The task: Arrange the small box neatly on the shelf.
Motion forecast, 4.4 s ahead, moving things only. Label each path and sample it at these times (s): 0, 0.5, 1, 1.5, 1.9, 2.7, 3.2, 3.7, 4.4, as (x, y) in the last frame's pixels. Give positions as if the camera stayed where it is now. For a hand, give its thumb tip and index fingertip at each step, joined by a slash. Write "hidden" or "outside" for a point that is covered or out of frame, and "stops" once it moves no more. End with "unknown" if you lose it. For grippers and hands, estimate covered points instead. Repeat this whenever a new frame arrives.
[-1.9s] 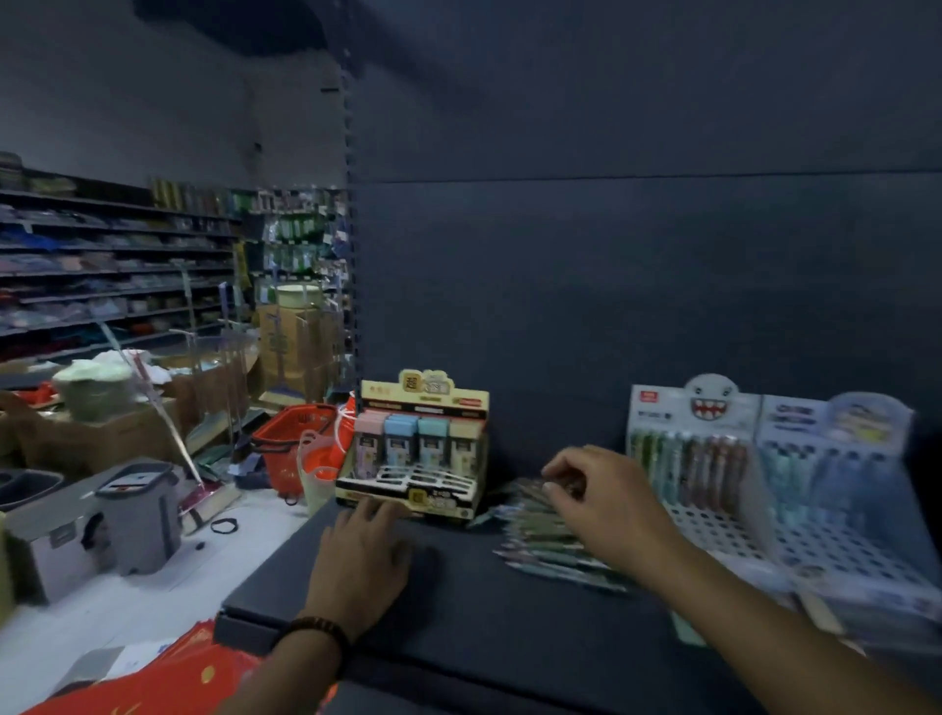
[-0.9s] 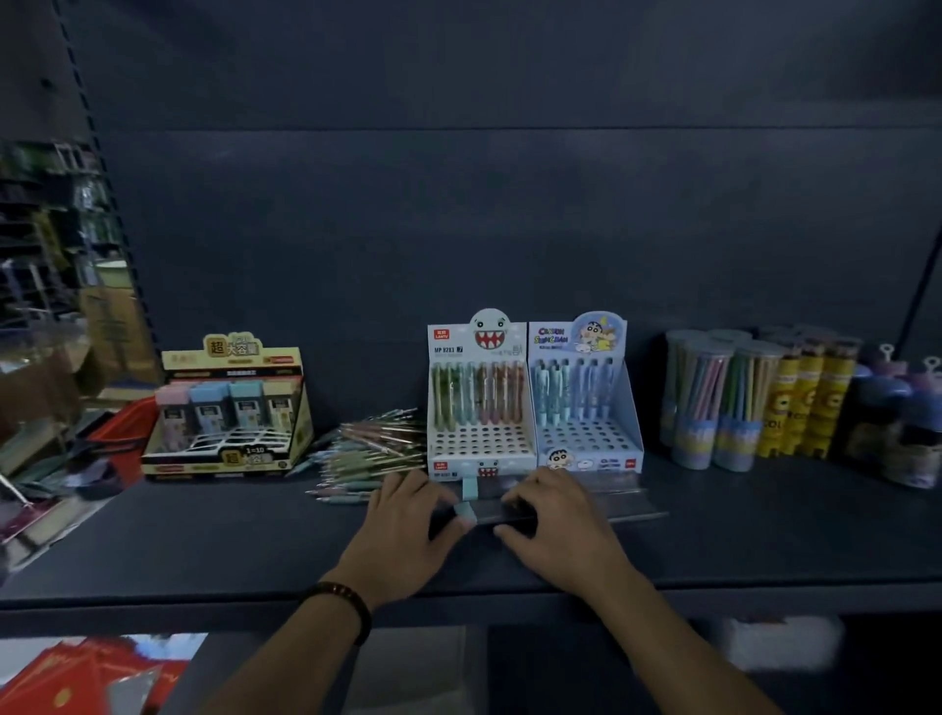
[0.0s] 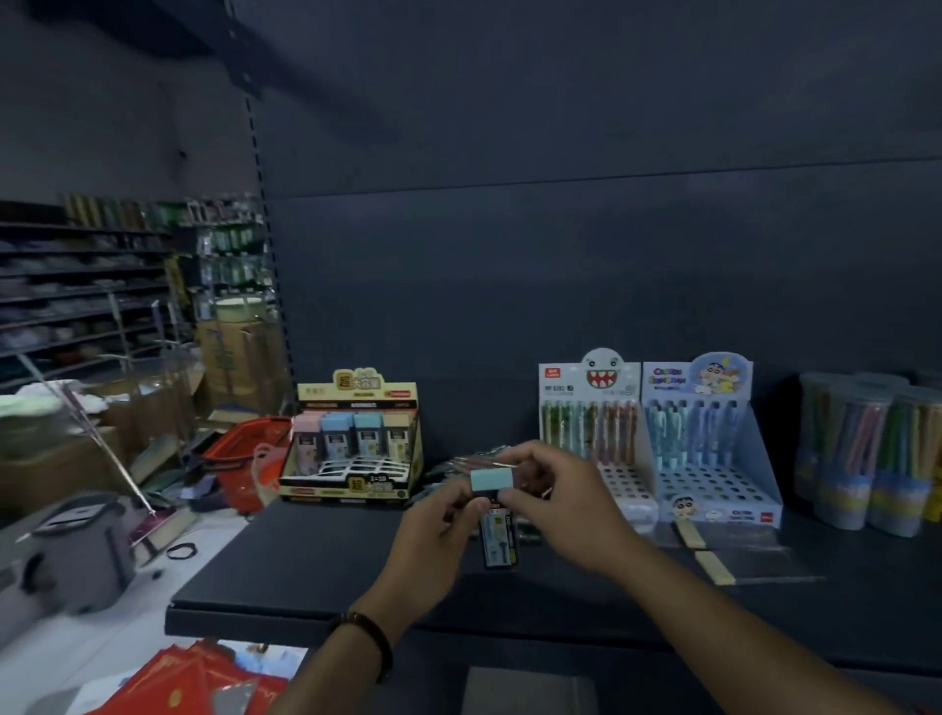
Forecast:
teal-capped pencil lead box: (496, 517) (402, 424) (369, 425) stops
teal-capped pencil lead box: (605, 533) (605, 533) (605, 533) (605, 533) (605, 533) (605, 533) (605, 533) (605, 533) (570, 545)
left hand: (484, 497)/(499, 495) (394, 521)/(380, 464) (397, 520)/(382, 460) (397, 519)/(383, 460) (398, 519)/(382, 460) (396, 521)/(382, 462) (567, 547)/(568, 529) (607, 575)/(582, 540) (573, 563)/(576, 539)
right hand: (503, 492)/(497, 466) (406, 398)/(399, 391) (378, 407)/(375, 406) (375, 405)/(365, 404) (378, 413)/(366, 410) (439, 439)/(439, 433) (624, 542)/(624, 525) (618, 556)/(620, 515) (614, 559)/(598, 541)

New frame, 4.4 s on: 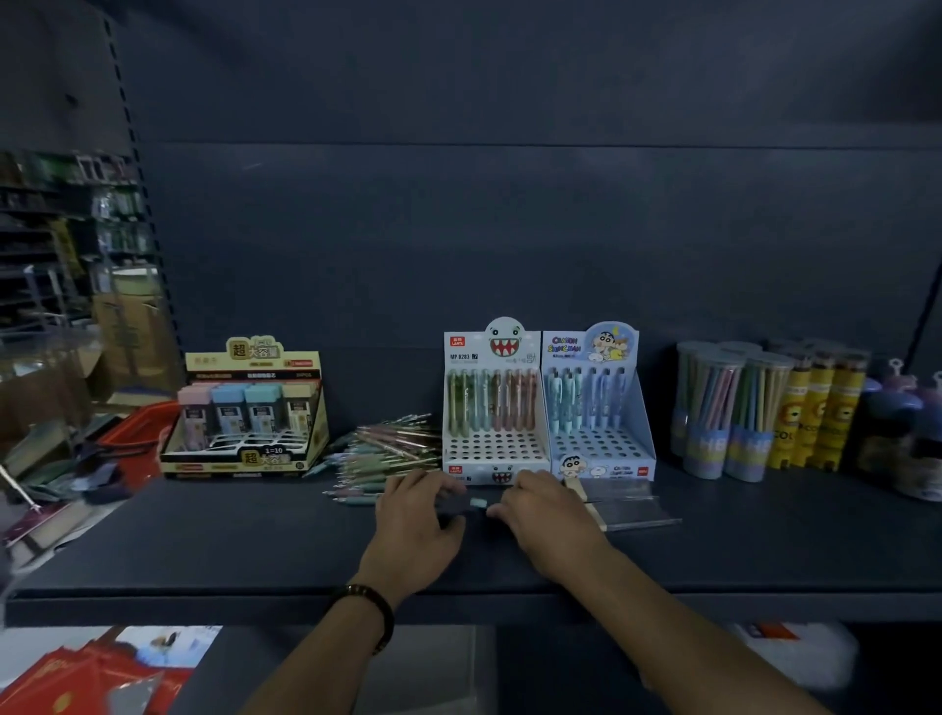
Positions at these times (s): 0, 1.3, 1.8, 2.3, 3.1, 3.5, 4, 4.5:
teal-capped pencil lead box: (464, 504) (278, 391) (261, 400) (256, 409) stops
yellow-capped pencil lead box: (630, 513) (630, 513) (630, 513) (630, 513) (630, 513) (630, 513) (610, 515) (614, 511)
left hand: (461, 520)/(465, 497) (273, 470)/(256, 426) (278, 481)/(258, 424) (277, 483)/(258, 424) (270, 493)/(274, 459) (532, 502)/(535, 492) (575, 525)/(578, 499) (563, 526)/(593, 498)
right hand: (502, 514)/(491, 499) (286, 366)/(270, 342) (272, 375)/(261, 361) (262, 385)/(246, 374) (390, 438)/(395, 434) (590, 488)/(605, 484) (591, 527)/(616, 500) (598, 511)/(612, 494)

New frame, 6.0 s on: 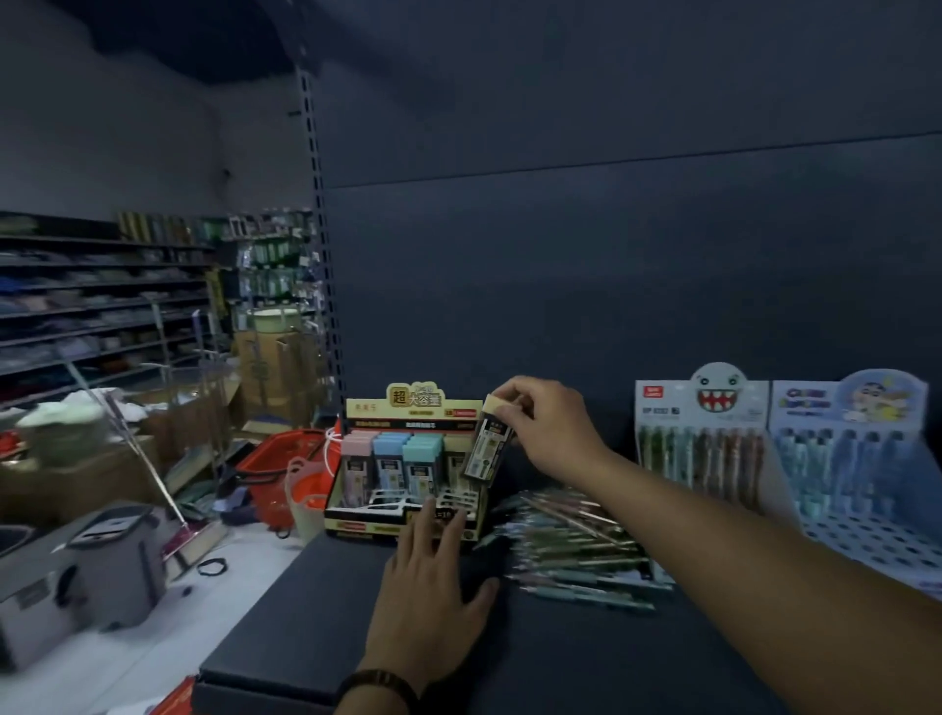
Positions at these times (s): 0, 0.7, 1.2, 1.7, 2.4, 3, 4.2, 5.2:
yellow-capped pencil lead box: (489, 439) (465, 452) (458, 466) (461, 459) stops
yellow-capped pencil lead box: (929, 624) (929, 624) (929, 624) (929, 624) (929, 624) (927, 651) (644, 524) (466, 460)
left hand: (497, 572)/(463, 500) (493, 573)/(467, 503) (493, 573)/(469, 503) (491, 576)/(464, 513) (906, 667)/(854, 604) (903, 678)/(867, 615) (604, 548)/(609, 559) (471, 563)/(467, 503)
right hand: (496, 405)/(491, 408) (469, 421)/(462, 419) (452, 443)/(454, 441) (567, 512)/(559, 499) (907, 631)/(931, 596) (905, 644)/(927, 623) (657, 471)/(641, 470) (479, 424)/(475, 427)

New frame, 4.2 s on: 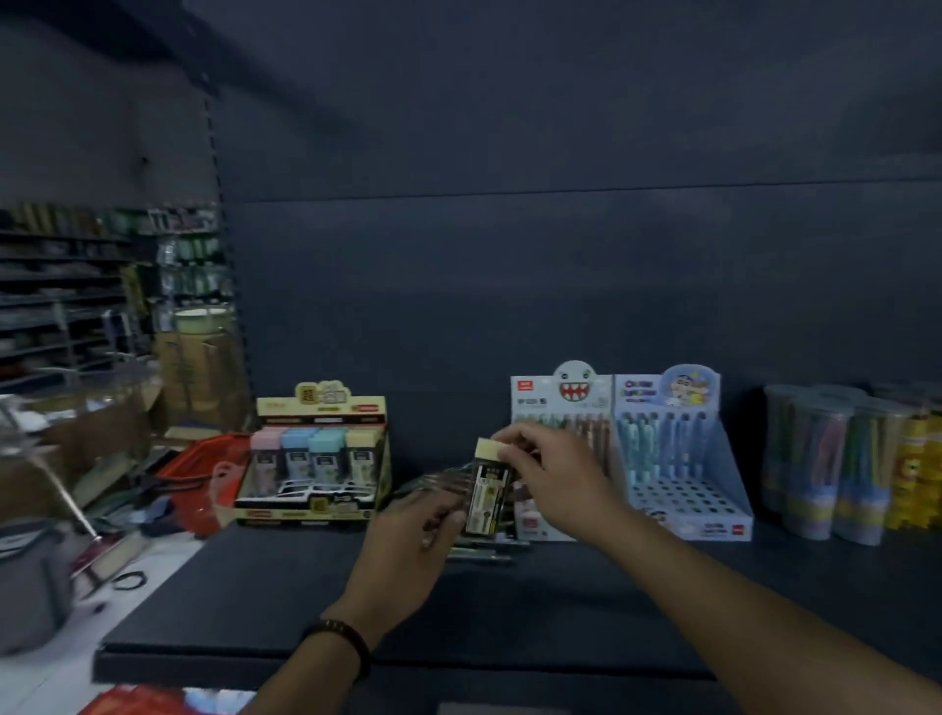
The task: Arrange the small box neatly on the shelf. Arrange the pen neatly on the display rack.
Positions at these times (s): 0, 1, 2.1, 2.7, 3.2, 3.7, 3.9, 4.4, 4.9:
yellow-capped pencil lead box: (489, 488) (365, 448) (360, 461) stops
light teal mechanical pencil: hidden hidden (462, 555) (462, 555) (486, 527) (553, 428) (560, 440) (557, 444) (547, 451)
left hand: (461, 510)/(466, 518) (365, 535)/(364, 485) (367, 542)/(368, 504) (439, 557)/(445, 547) (460, 546)/(460, 545) (551, 467)/(540, 454) (539, 486)/(534, 485) (486, 473)/(498, 469) (466, 482)/(476, 473)
right hand: (502, 446)/(491, 446) (377, 416)/(374, 419) (433, 461)/(435, 461) (491, 557)/(511, 555) (517, 507)/(524, 518) (574, 402)/(570, 396) (581, 405)/(578, 391) (570, 419)/(566, 400) (563, 445)/(542, 408)

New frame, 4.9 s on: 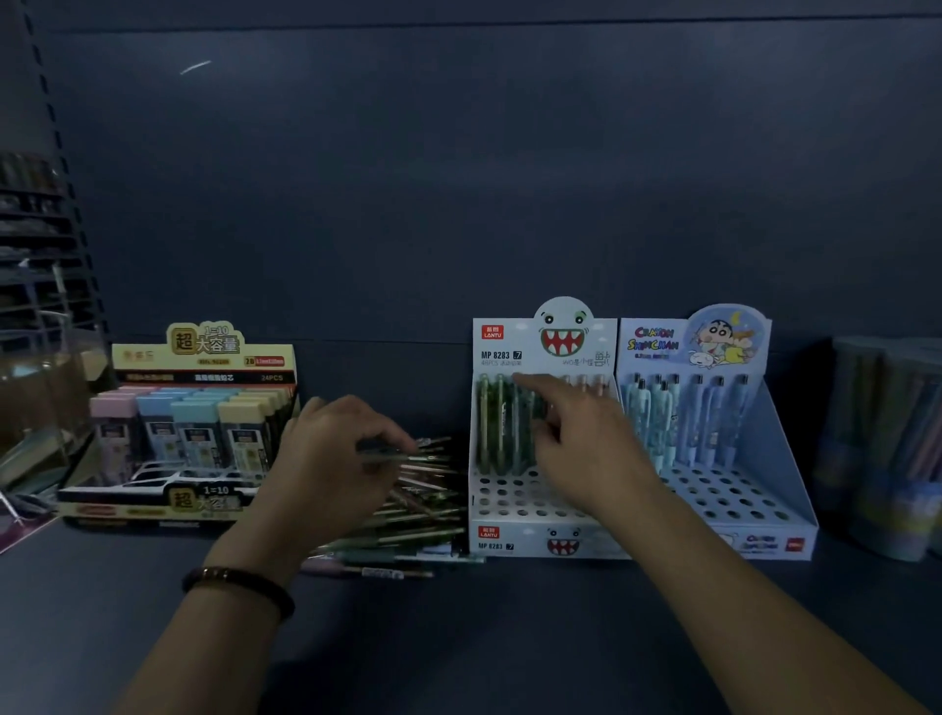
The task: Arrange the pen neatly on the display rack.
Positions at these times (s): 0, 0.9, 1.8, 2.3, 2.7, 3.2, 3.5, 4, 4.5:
light teal mechanical pencil: (518, 426) (540, 422) stops
brown mechanical pencil: (383, 453) (511, 364) (612, 422) (575, 427) (566, 424) (571, 424) (588, 424) stops
pink mechanical pencil: hidden hidden hidden hidden hidden (403, 491) (414, 431) (503, 464) (610, 409)
left hand: (397, 469)/(410, 456) (447, 414)/(464, 397) (534, 527)/(532, 525) (360, 441)/(399, 420) (363, 456)/(394, 446) (408, 492)/(416, 485) (414, 434)/(427, 426) (500, 434)/(507, 432) (549, 531)/(541, 510)
right hand: (541, 418)/(512, 364) (533, 399)/(533, 369) (574, 390)/(571, 350) (563, 396)/(558, 350) (576, 407)/(545, 362) (576, 403)/(561, 392) (561, 400)/(553, 390) (517, 403)/(512, 374) (643, 344)/(646, 334)

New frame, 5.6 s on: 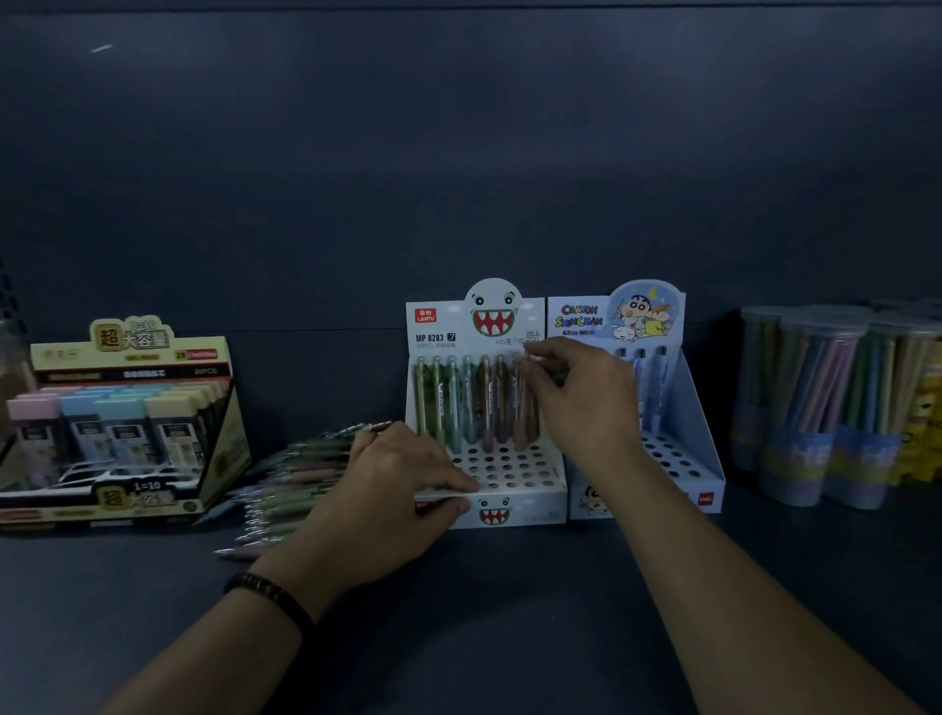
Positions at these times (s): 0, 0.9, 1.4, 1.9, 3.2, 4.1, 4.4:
pink mechanical pencil: (521, 401) (477, 371) stops
pink mechanical pencil: hidden hidden (357, 472) (349, 377) (542, 380) (532, 401) (525, 372)
left hand: (466, 502)/(475, 481) (346, 450)/(355, 452) (340, 464)/(347, 474) (331, 382)/(339, 380) (469, 502)/(470, 478) (409, 444)/(410, 437) (321, 448)/(334, 435)
right hand: (527, 355)/(527, 342) (450, 407)/(437, 409) (450, 414)/(438, 417) (444, 409)/(435, 406) (545, 350)/(547, 318) (534, 363)/(517, 331) (446, 409)/(430, 407)

